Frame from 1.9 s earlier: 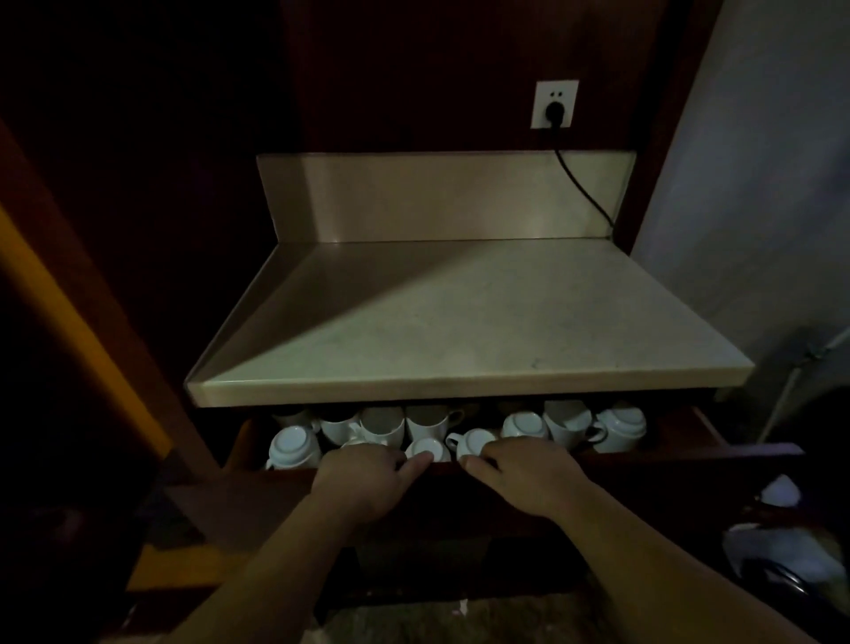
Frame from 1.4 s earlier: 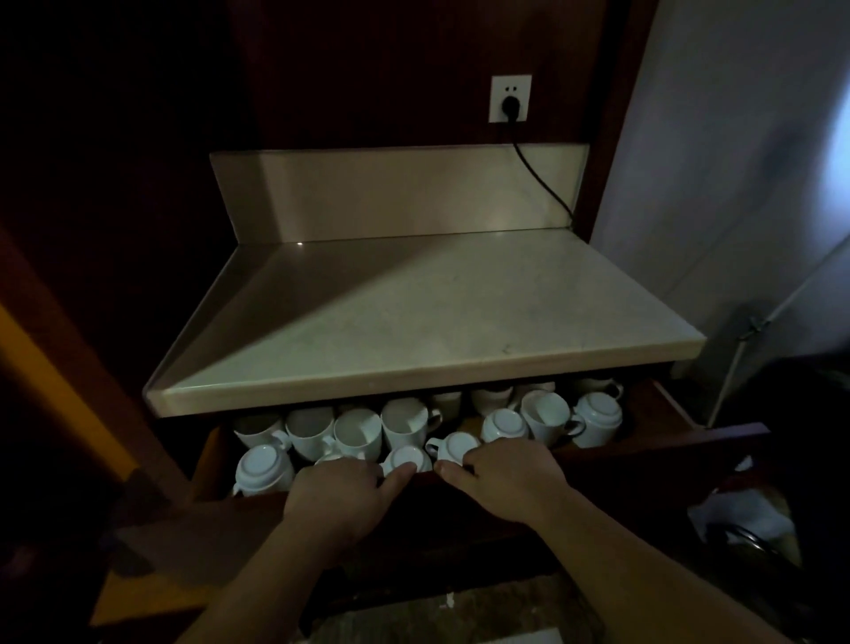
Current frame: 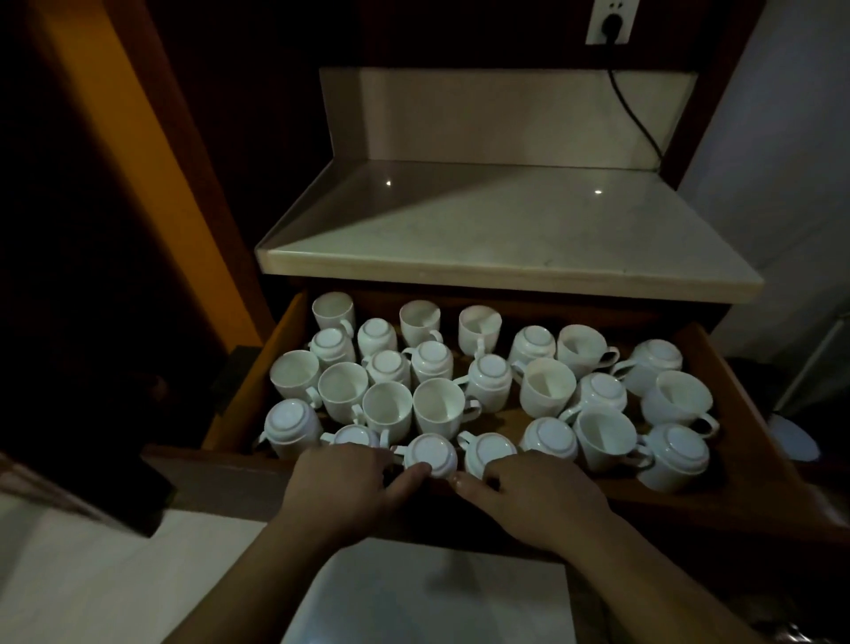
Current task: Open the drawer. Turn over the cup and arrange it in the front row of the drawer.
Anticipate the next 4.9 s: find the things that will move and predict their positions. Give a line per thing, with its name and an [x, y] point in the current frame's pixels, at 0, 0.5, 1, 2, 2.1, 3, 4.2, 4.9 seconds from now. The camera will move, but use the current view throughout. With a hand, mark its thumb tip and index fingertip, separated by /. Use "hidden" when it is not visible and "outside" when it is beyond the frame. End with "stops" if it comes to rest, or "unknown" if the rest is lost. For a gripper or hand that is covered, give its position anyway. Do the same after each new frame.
white cup: [420, 321] [420, 321] [420, 321] [420, 321] [420, 321] [420, 321] [374, 315] [372, 315]
white cup: [376, 337] [376, 337] [376, 337] [377, 333] [372, 333] [364, 371] stops
left hand: [426, 467]/[382, 470] [384, 403]/[377, 403] [356, 332]/[360, 314] [369, 339]/[369, 337] [366, 339]/[367, 337] [336, 322]/[343, 317] [326, 318]/[335, 316] [337, 352]/[350, 332]
right hand: [451, 474]/[495, 497] [443, 438]/[473, 455] [397, 340]/[411, 324] [368, 326]/[373, 314] [362, 331]/[370, 319] [376, 327]/[381, 327] [365, 318]/[386, 313] [394, 351]/[411, 375]

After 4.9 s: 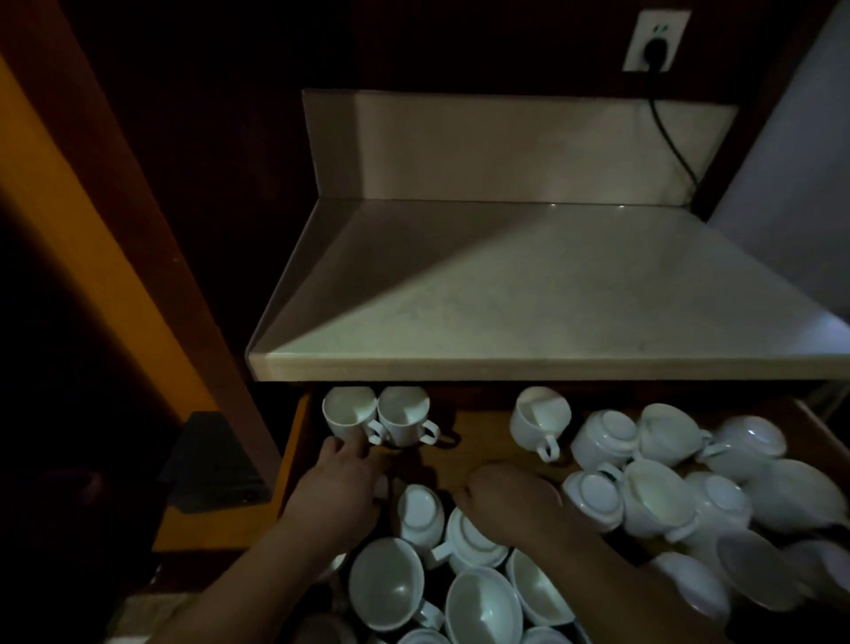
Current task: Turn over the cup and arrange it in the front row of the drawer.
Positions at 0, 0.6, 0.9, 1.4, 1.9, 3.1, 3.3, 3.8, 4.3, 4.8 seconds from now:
white cup: [541, 418] [541, 418] [552, 425] [504, 426] [506, 425] [509, 428] [496, 427] [477, 417] [470, 414] [459, 412]
white cup: [604, 440] [604, 440] [611, 434] [597, 451] [588, 438] [600, 426] [594, 428] [539, 422] [522, 412] [510, 412]
left hand: [378, 491]/[389, 453] [530, 461]/[524, 436] [582, 435]/[555, 391] [518, 447]/[510, 420] [549, 446]/[534, 416] [537, 425]/[515, 427] [519, 456]/[502, 403] [500, 433]/[487, 400] [466, 441]/[466, 436] [474, 429]/[472, 421]
right hand: [457, 481]/[473, 501] [608, 424]/[614, 404] [601, 443]/[604, 406] [597, 466]/[572, 403] [600, 456]/[579, 395] [591, 463]/[602, 411] [583, 452]/[604, 409] [525, 440]/[556, 404] [520, 431]/[534, 405] [523, 429]/[532, 408]

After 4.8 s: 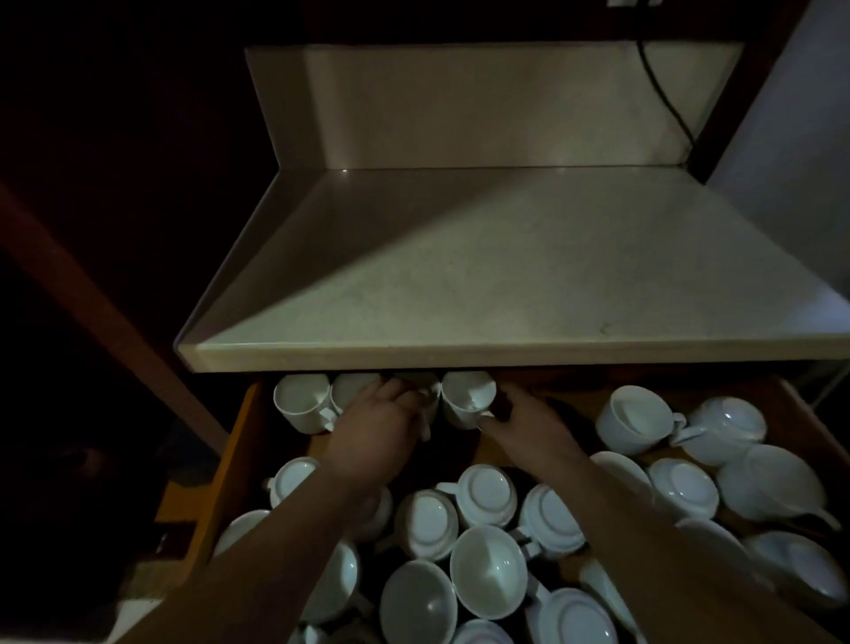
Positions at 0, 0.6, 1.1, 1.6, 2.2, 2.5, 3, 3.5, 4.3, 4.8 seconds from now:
white cup: [635, 420] [635, 420] [635, 420] [652, 419] [565, 429] [592, 452] [592, 452] [592, 452] [559, 418] [531, 395]
white cup: [722, 430] [722, 430] [722, 430] [715, 428] [673, 427] [680, 401] [667, 405] [668, 413] [617, 413] [590, 407]
left hand: [419, 420]/[423, 409] [519, 505]/[516, 502] [622, 460]/[589, 443] [670, 447]/[648, 391] [571, 448]/[565, 410] [667, 418]/[637, 389] [700, 408]/[648, 358] [698, 411]/[661, 366] [575, 447]/[576, 432] [539, 409]/[553, 392]
right hand: [478, 417]/[492, 393] [580, 473]/[599, 473] [684, 424]/[676, 402] [718, 440]/[713, 395] [696, 449]/[684, 381] [722, 412]/[721, 363] [703, 404]/[697, 355] [686, 444]/[670, 369] [615, 440]/[637, 395] [581, 434]/[615, 381]

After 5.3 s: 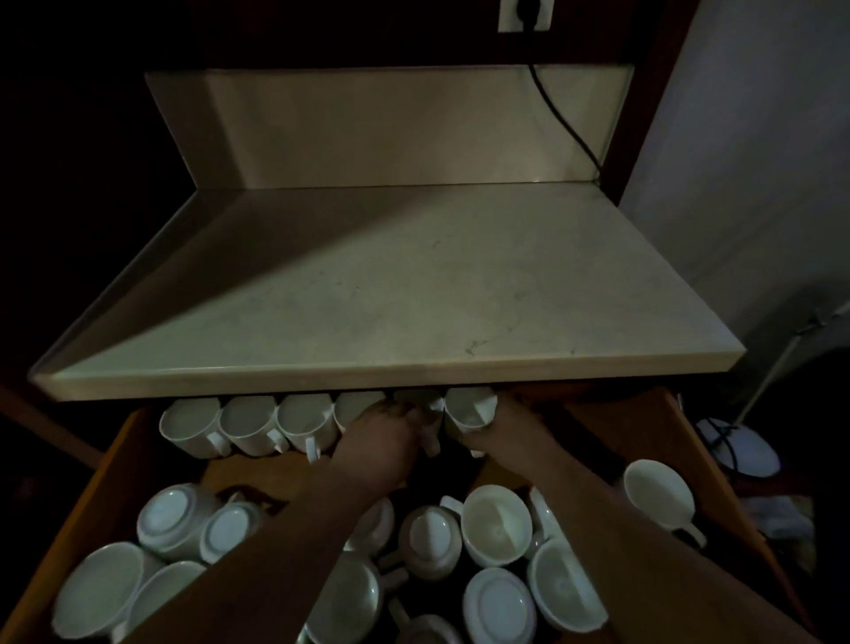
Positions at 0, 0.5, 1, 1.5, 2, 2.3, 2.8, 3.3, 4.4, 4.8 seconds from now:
white cup: [545, 511] [554, 501] [564, 487] [538, 448] [538, 433] [537, 428] [524, 409] stops
left hand: [420, 443]/[432, 423] [530, 541]/[504, 513] [513, 490]/[498, 464] [560, 435]/[562, 436] [589, 441]/[547, 408] [529, 435]/[519, 423] [455, 452]/[458, 427] [468, 453]/[475, 427] [457, 444]/[453, 411] [390, 446]/[399, 426]
right hand: [461, 440]/[473, 421] [545, 511]/[540, 474] [559, 481]/[567, 447] [568, 442]/[562, 421] [551, 488]/[561, 413] [540, 460]/[564, 423] [511, 431]/[536, 397] [518, 447]/[542, 400] [553, 428]/[559, 406] [477, 450]/[468, 424]

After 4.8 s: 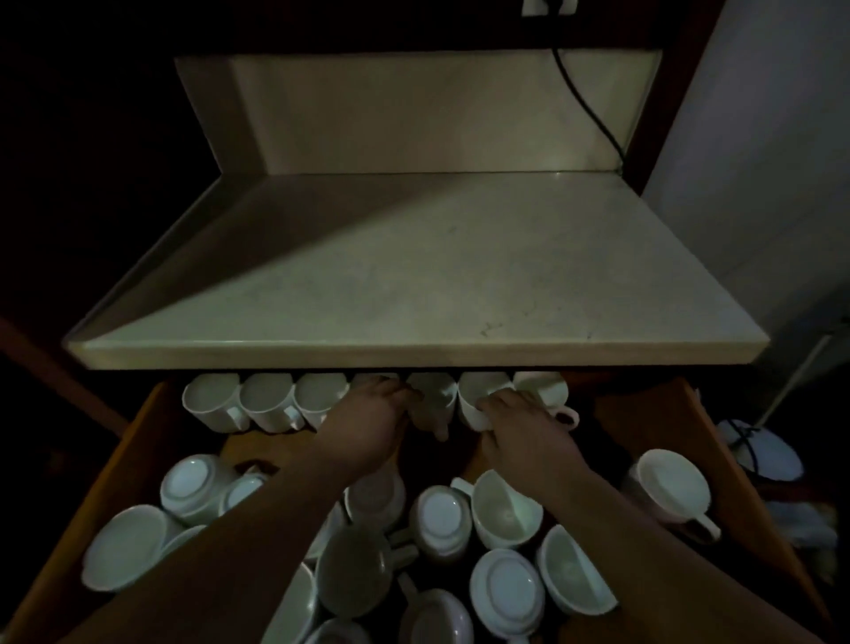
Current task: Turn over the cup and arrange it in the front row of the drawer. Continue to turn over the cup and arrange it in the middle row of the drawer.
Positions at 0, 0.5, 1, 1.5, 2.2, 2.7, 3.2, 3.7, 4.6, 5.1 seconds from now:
white cup: [215, 401] [215, 401] [215, 401] [215, 401] [215, 401] [215, 401] [207, 388] [167, 398] [211, 396] [211, 396]
white cup: [270, 401] [270, 401] [270, 401] [270, 401] [270, 401] [263, 397] [239, 402] stops
white cup: [321, 397] [321, 397] [321, 397] [321, 397] [314, 398] [283, 403] stops
white cup: [376, 385] [376, 385] [375, 391] [373, 397] [368, 397] [360, 393] [350, 403] stops
white cup: [432, 398] [425, 396] [428, 397] [423, 395] [383, 407] stops
left hand: [402, 424]/[411, 406] [429, 417]/[442, 393] [388, 423]/[392, 404] [372, 426]/[379, 410] [315, 425]/[320, 416] [254, 423]/[266, 406] [228, 418]/[242, 402] [178, 418]/[200, 412] [213, 516]/[214, 474] [197, 492]/[199, 448]
right hand: [488, 431]/[480, 407] [487, 417]/[474, 401] [464, 411]/[456, 388] [431, 422]/[424, 402] [374, 411]/[376, 404] [331, 415]/[333, 401] [312, 409]/[314, 396] [303, 413]/[308, 392] [233, 516]/[253, 497] [254, 514]/[262, 496]

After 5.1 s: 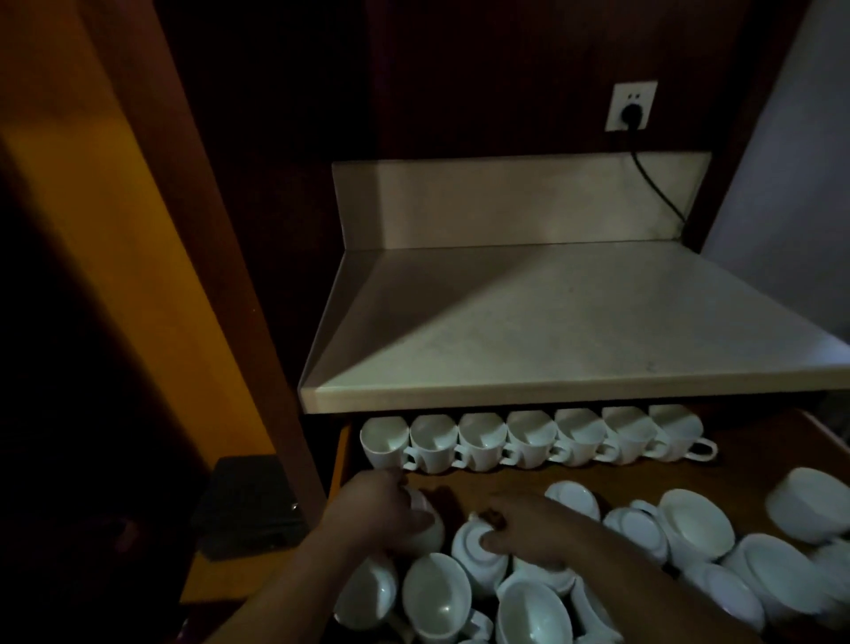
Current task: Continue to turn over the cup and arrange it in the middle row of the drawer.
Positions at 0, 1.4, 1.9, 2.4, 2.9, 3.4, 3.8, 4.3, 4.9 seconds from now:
white cup: [416, 520] [398, 489] [392, 503] [378, 504] [375, 523] [375, 523] [382, 497] [379, 489] [380, 480]
white cup: [479, 551] [479, 551] [475, 538] [471, 524] [435, 452] [443, 445] [448, 499] [442, 493] [432, 481]
left hand: [432, 519]/[405, 482] [408, 519]/[393, 442] [393, 516]/[388, 461] [399, 503]/[386, 454] [446, 429]/[437, 413] [456, 494]/[447, 403] [369, 522]/[377, 478] [381, 515]/[381, 502] [373, 504]/[383, 496]
right hand: [480, 539]/[474, 524] [407, 467]/[420, 476] unknown

